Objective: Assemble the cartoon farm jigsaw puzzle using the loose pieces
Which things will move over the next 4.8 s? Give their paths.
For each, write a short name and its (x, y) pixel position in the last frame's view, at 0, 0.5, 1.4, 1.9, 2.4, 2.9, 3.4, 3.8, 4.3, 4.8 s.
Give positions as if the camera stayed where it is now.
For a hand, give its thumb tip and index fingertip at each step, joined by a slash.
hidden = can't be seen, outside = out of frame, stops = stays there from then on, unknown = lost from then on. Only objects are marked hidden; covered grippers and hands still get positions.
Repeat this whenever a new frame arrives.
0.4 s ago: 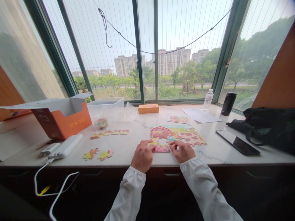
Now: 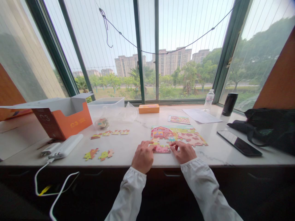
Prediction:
left hand: (152, 149)/(159, 145) (154, 149)/(158, 145) (154, 152)/(163, 149) (154, 155)/(163, 151) (155, 154)/(163, 151) (155, 155)/(163, 150) (154, 154)/(163, 151) stops
right hand: (172, 146)/(171, 146) (168, 149)/(170, 148) (167, 150)/(170, 150) (167, 152)/(171, 151) (167, 154)/(171, 151) (168, 153)/(172, 151) (167, 150)/(171, 151) (171, 145)/(173, 142) unknown

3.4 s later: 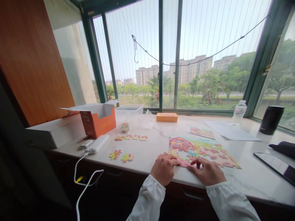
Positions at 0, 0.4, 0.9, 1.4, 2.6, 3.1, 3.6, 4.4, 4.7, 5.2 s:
yellow-green jigsaw piece: (127, 158) (127, 158) (127, 158) (127, 158) (127, 158) (127, 157) (128, 156) (168, 152) (201, 153) (208, 156)
left hand: (174, 165)/(184, 164) (174, 164)/(184, 164) (173, 163)/(183, 163) (174, 164)/(183, 164) (173, 166)/(180, 162) (137, 155)/(138, 151) (130, 156)/(128, 151) (167, 155)/(166, 145) (201, 158)/(203, 147) (203, 157)/(207, 156)
right hand: (189, 163)/(193, 166) (195, 159)/(197, 156) unknown

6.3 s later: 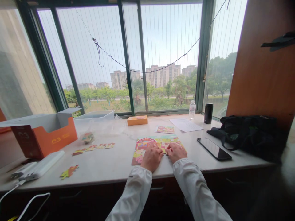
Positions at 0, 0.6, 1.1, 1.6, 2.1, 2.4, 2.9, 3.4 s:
left hand: (163, 153)/(163, 155) (162, 153)/(163, 155) (161, 153)/(163, 155) (151, 150)/(150, 152) (101, 158)/(100, 170) (102, 159)/(102, 169) (99, 162)/(100, 172) (100, 163)/(101, 171)
right hand: (167, 148)/(168, 150) (171, 147)/(170, 146) (170, 150)/(169, 149) (177, 146)/(178, 147) (188, 149)/(191, 151) (189, 148)/(194, 153) (192, 146)/(196, 153) (193, 146)/(196, 154)

